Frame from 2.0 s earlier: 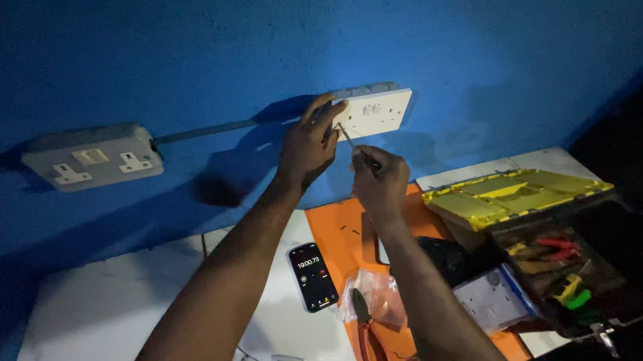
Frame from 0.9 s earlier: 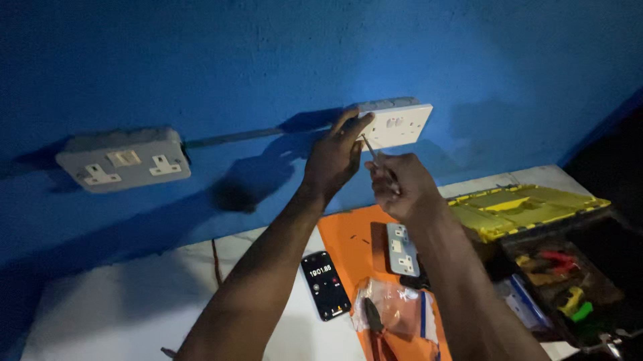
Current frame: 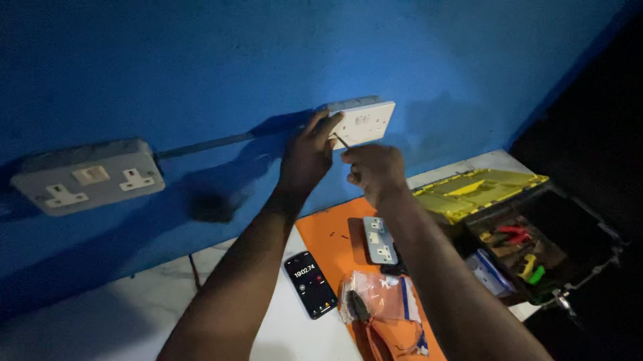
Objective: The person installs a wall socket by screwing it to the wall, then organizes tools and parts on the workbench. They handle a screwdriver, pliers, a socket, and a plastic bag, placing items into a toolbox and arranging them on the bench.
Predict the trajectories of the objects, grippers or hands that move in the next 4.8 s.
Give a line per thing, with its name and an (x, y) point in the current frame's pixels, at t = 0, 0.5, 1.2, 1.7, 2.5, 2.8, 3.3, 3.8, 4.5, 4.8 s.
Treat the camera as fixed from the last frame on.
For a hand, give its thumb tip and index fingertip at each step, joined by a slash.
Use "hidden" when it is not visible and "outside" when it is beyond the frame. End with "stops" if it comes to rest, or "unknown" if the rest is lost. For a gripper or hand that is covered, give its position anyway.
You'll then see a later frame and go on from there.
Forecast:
right hand: (357, 146)/(347, 150) (357, 145)/(354, 152) (357, 146)/(355, 153) (351, 160)/(353, 160) (340, 148)/(342, 160) (335, 159)/(344, 166) (359, 155)/(362, 168) (359, 154)/(358, 154) (358, 151)/(356, 147) (350, 151)/(347, 156)

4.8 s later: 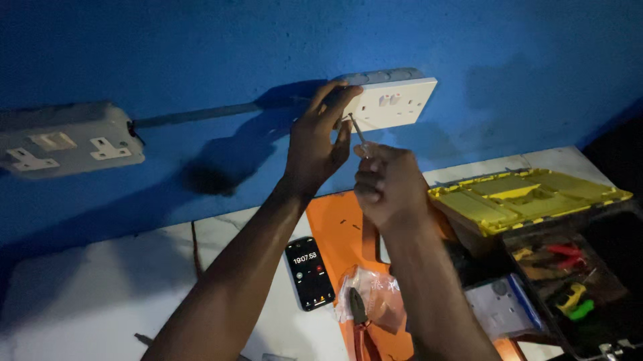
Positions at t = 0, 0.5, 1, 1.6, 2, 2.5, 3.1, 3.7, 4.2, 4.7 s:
clear-handled tester screwdriver: (365, 146) (360, 135) (361, 139) (369, 150) (365, 138) (431, 181) (426, 92) (423, 91) (459, 227) (467, 335)
left hand: (347, 121)/(358, 86) (343, 124)/(356, 89) (342, 130)/(353, 95) (339, 128)/(354, 99) (343, 127)/(353, 96) (358, 137)/(355, 88) (337, 115)/(328, 109) (335, 105)/(330, 99) (372, 234)/(367, 228) outside
right hand: (365, 143)/(360, 149) (369, 142)/(372, 146) (361, 143)/(362, 158) (381, 138)/(377, 155) (382, 141)/(382, 154) (443, 174)/(428, 193) (415, 101)/(416, 118) (414, 98)/(415, 115) (457, 239)/(451, 244) (464, 344)/(449, 351)

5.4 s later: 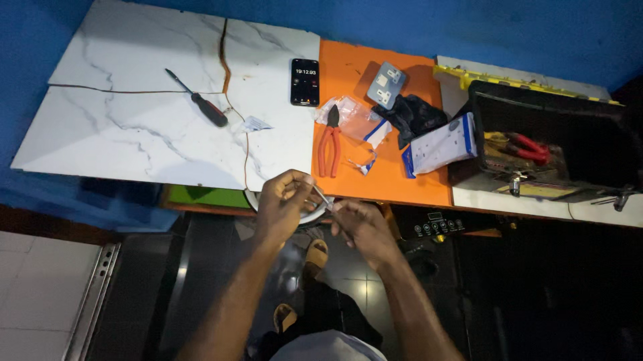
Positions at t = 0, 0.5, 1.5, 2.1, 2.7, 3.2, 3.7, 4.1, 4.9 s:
clear-handled tester screwdriver: (328, 202) (340, 147) outside outside outside outside outside outside outside
left hand: (313, 177)/(317, 183) (314, 113)/(318, 126) outside outside outside outside outside outside outside
right hand: (335, 207)/(326, 214) (347, 157)/(342, 159) (442, 8)/(443, 1) outside outside outside outside outside outside

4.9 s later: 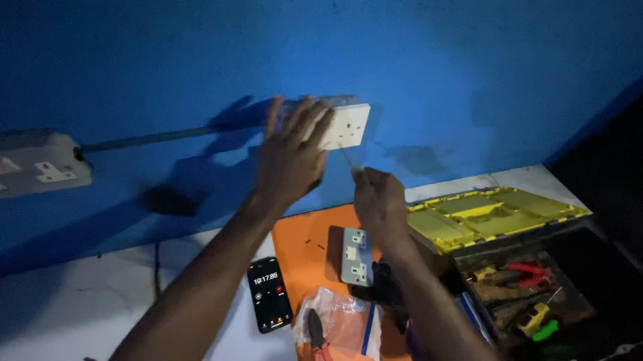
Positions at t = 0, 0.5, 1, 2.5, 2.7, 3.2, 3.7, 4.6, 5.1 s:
clear-handled tester screwdriver: (354, 168) (309, 169) (308, 169) (305, 168) (301, 163) (300, 165) (306, 169) (298, 157) (306, 173)
left hand: (324, 150)/(329, 109) (294, 157)/(295, 116) (296, 156)/(297, 116) (290, 161)/(297, 121) (290, 161)/(297, 122) (290, 163)/(293, 124) (289, 162)/(291, 121) (288, 158)/(290, 119) (281, 155)/(288, 120)
right hand: (357, 169)/(361, 191) (310, 172)/(307, 166) (312, 174)/(307, 172) (309, 171)/(304, 183) (301, 170)/(304, 179) (304, 169)/(304, 178) (309, 170)/(306, 183) (300, 164)/(309, 171) (313, 169)/(313, 176)

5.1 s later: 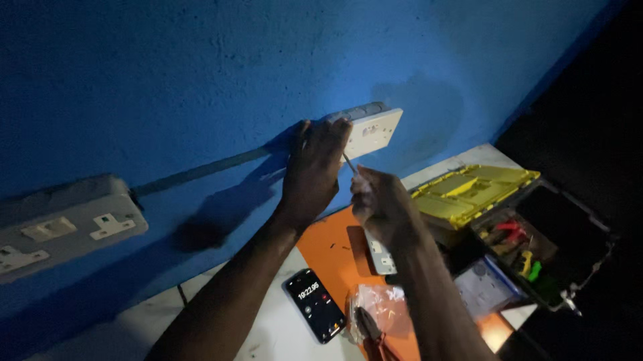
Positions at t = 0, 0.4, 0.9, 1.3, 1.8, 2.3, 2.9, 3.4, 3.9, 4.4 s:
clear-handled tester screwdriver: (356, 172) (361, 170) (364, 181) (415, 116) (396, 115) (421, 206) (433, 331) outside outside outside
left hand: (335, 159)/(346, 124) (335, 165)/(348, 130) (339, 160)/(345, 123) (332, 137)/(327, 121) (328, 132)/(320, 124) (336, 239)/(316, 215) outside/(359, 359) outside outside outside
right hand: (361, 167)/(363, 174) (370, 174)/(368, 185) (373, 177)/(364, 187) (393, 128)/(388, 129) (376, 121)/(372, 122) (409, 220)/(408, 225) (436, 335)/(423, 334) outside outside outside

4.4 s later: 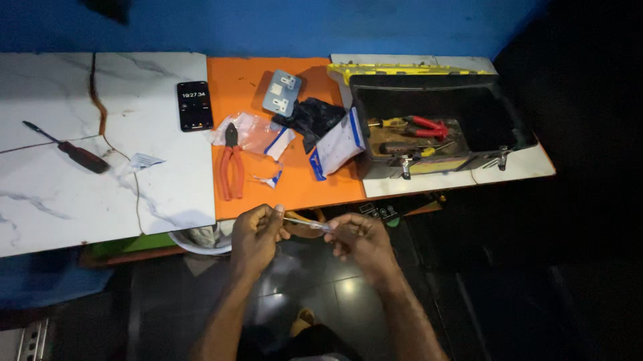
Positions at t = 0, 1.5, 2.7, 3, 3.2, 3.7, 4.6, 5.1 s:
clear-handled tester screwdriver: (316, 226) (178, 155) (52, 140) (42, 154) (26, 155) (27, 151) (36, 148) hidden
black and red handled screwdriver: (67, 147) (67, 147) (43, 147) (60, 154) (52, 153) (80, 163) (89, 153) (89, 153)
left hand: (282, 209)/(281, 228) (199, 171)/(182, 150) (81, 164)/(75, 150) (68, 173)/(63, 160) (60, 167)/(48, 156) (59, 161)/(49, 155) (170, 144)/(149, 127) (378, 159)/(369, 140)
right hand: (334, 225)/(330, 230) (205, 194)/(210, 193) (169, 189)/(173, 190) (165, 192)/(170, 192) (155, 190)/(162, 192) (100, 182)/(106, 176) (205, 168)/(209, 144) (409, 185)/(420, 163)

